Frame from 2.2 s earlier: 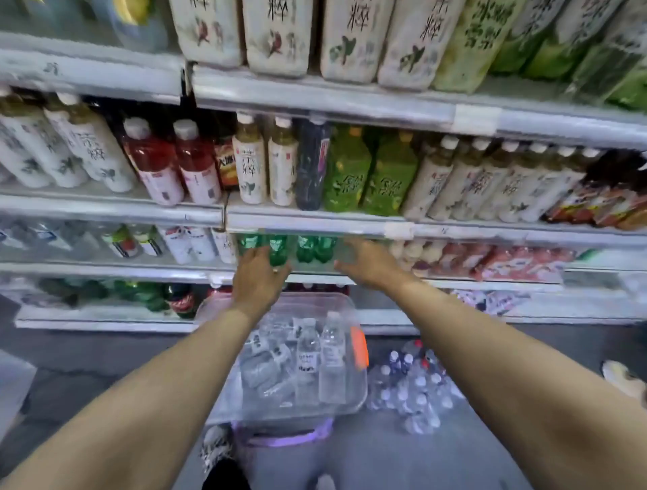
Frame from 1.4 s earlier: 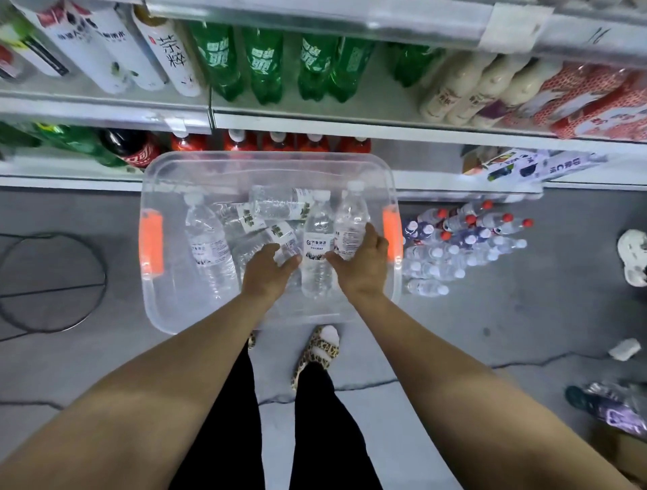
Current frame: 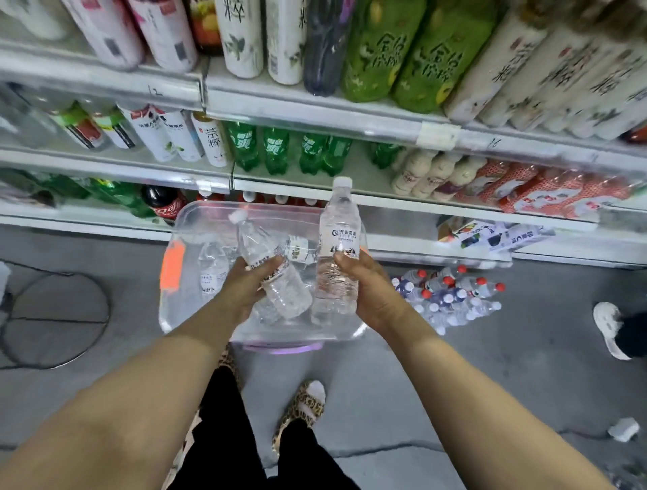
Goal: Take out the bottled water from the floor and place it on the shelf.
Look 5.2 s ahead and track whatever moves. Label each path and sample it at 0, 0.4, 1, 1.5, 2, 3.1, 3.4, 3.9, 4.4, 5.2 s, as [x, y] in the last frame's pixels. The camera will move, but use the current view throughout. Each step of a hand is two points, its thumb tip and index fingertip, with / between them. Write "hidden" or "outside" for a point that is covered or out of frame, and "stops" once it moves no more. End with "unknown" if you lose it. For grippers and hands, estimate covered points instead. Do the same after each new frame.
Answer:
clear water bottle: [339, 248] [364, 88] hidden hidden hidden hidden hidden hidden hidden hidden
clear water bottle: [271, 266] [244, 179] hidden hidden hidden hidden hidden hidden hidden hidden
left hand: [285, 252]/[274, 249] [261, 121]/[235, 141] unknown
right hand: [330, 258]/[329, 249] [342, 104]/[336, 109] unknown

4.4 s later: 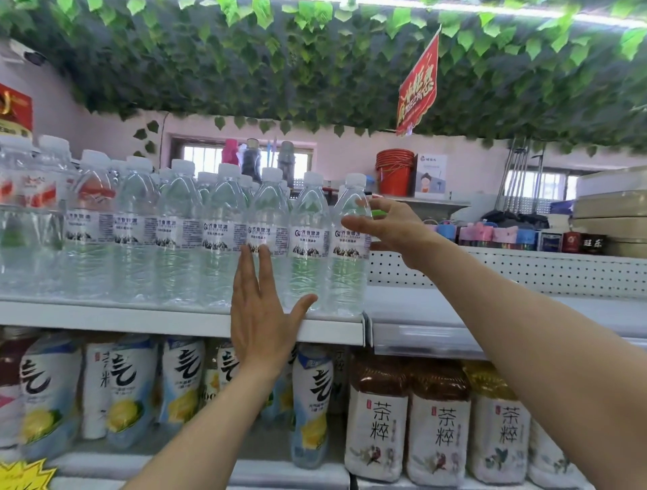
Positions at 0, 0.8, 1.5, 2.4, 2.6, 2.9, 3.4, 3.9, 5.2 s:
left hand: [314, 294]/[258, 248] [314, 295]/[260, 249] [310, 298]/[259, 249] outside/[332, 474] outside outside outside outside outside
right hand: [343, 220]/[351, 205] [340, 255]/[350, 244] [339, 278]/[359, 259] outside/[469, 437] outside outside outside outside outside

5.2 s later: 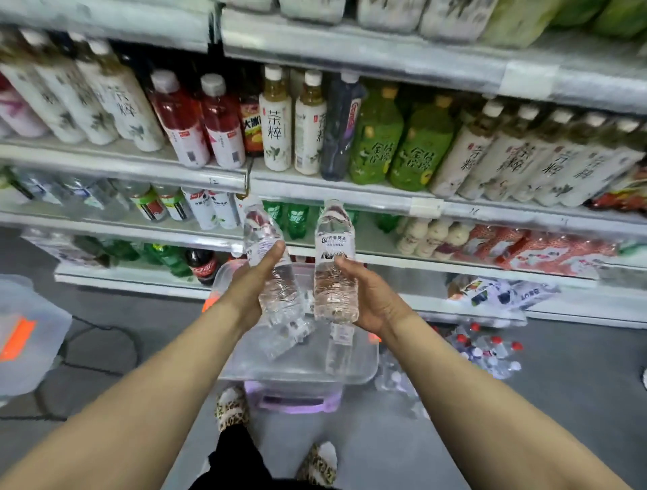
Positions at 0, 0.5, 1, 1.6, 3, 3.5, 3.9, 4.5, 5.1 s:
clear water bottle: [336, 263] outside hidden outside outside outside outside outside hidden
clear water bottle: [271, 263] [261, 74] outside outside outside outside hidden outside outside
left hand: [284, 237]/[275, 246] [289, 82]/[278, 83] outside outside outside unknown
right hand: [328, 266]/[317, 270] outside/[344, 30] unknown

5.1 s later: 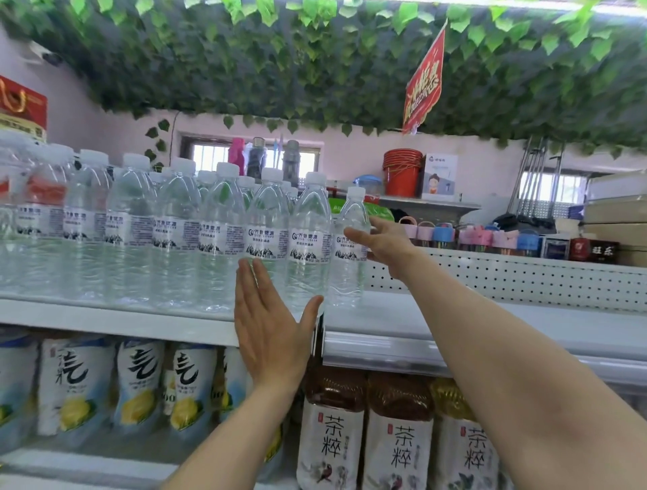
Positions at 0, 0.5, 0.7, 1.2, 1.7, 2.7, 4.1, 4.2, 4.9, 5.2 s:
left hand: [318, 294]/[251, 261] [318, 294]/[250, 262] [319, 294]/[251, 261] [402, 324]/[334, 295] outside outside outside outside outside outside
right hand: [341, 231]/[350, 223] [348, 236]/[370, 228] [371, 257]/[389, 234] [467, 331]/[468, 289] outside outside outside outside outside outside

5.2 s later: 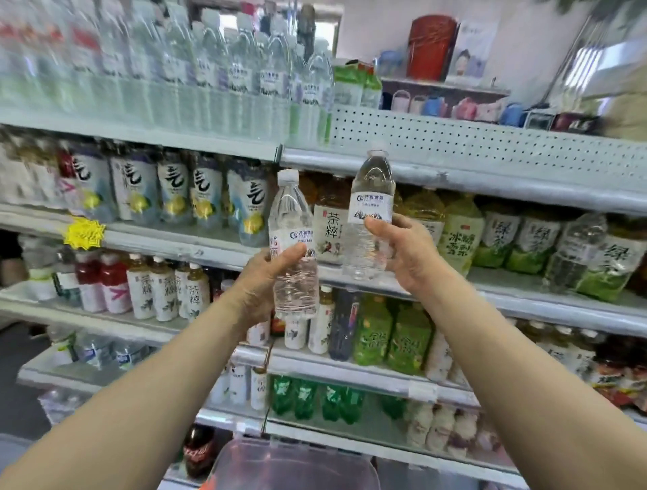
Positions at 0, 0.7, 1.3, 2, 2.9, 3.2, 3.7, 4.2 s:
clear water bottle: [368, 212] [347, 66] [310, 90] stops
clear water bottle: [293, 248] [258, 145] [234, 127] [256, 123] [335, 91] [363, 60] [361, 98] [348, 102]
left hand: [308, 248]/[307, 250] [286, 171]/[290, 163] [259, 148]/[261, 147] [277, 143]/[274, 138] [346, 96]/[332, 91] [323, 100]/[266, 78] [320, 118]/[259, 89] [320, 119]/[261, 87]
right hand: [360, 224]/[368, 215] [337, 83]/[349, 81] [302, 99]/[320, 95] [294, 96]/[314, 96] [341, 80]/[346, 63] [361, 49]/[367, 45] [354, 87]/[367, 83] [339, 89]/[356, 92]

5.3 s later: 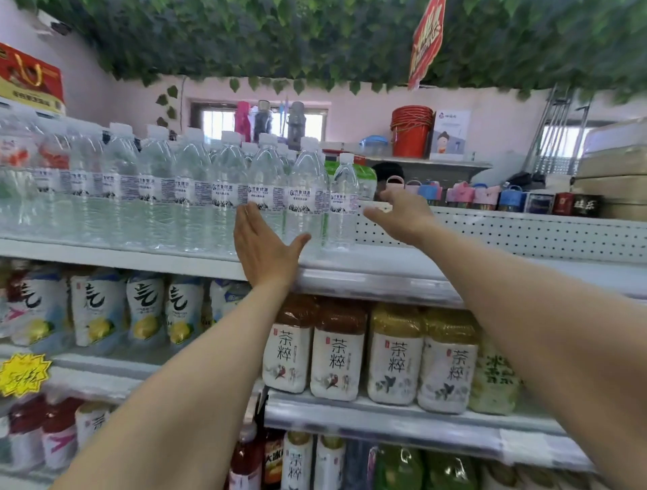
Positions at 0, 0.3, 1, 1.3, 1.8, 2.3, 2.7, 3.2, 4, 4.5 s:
clear water bottle: hidden hidden outside outside outside outside outside outside [273, 469] [302, 335]
clear water bottle: hidden hidden outside outside outside outside outside outside [377, 484] [409, 308]
left hand: [306, 230]/[244, 203] [283, 257]/[247, 223] outside outside outside outside outside outside [274, 439]/[309, 461] [329, 339]/[333, 332]
right hand: [363, 209]/[380, 196] [360, 262]/[380, 230] outside outside outside outside outside outside [387, 459]/[360, 456] [418, 288]/[392, 293]

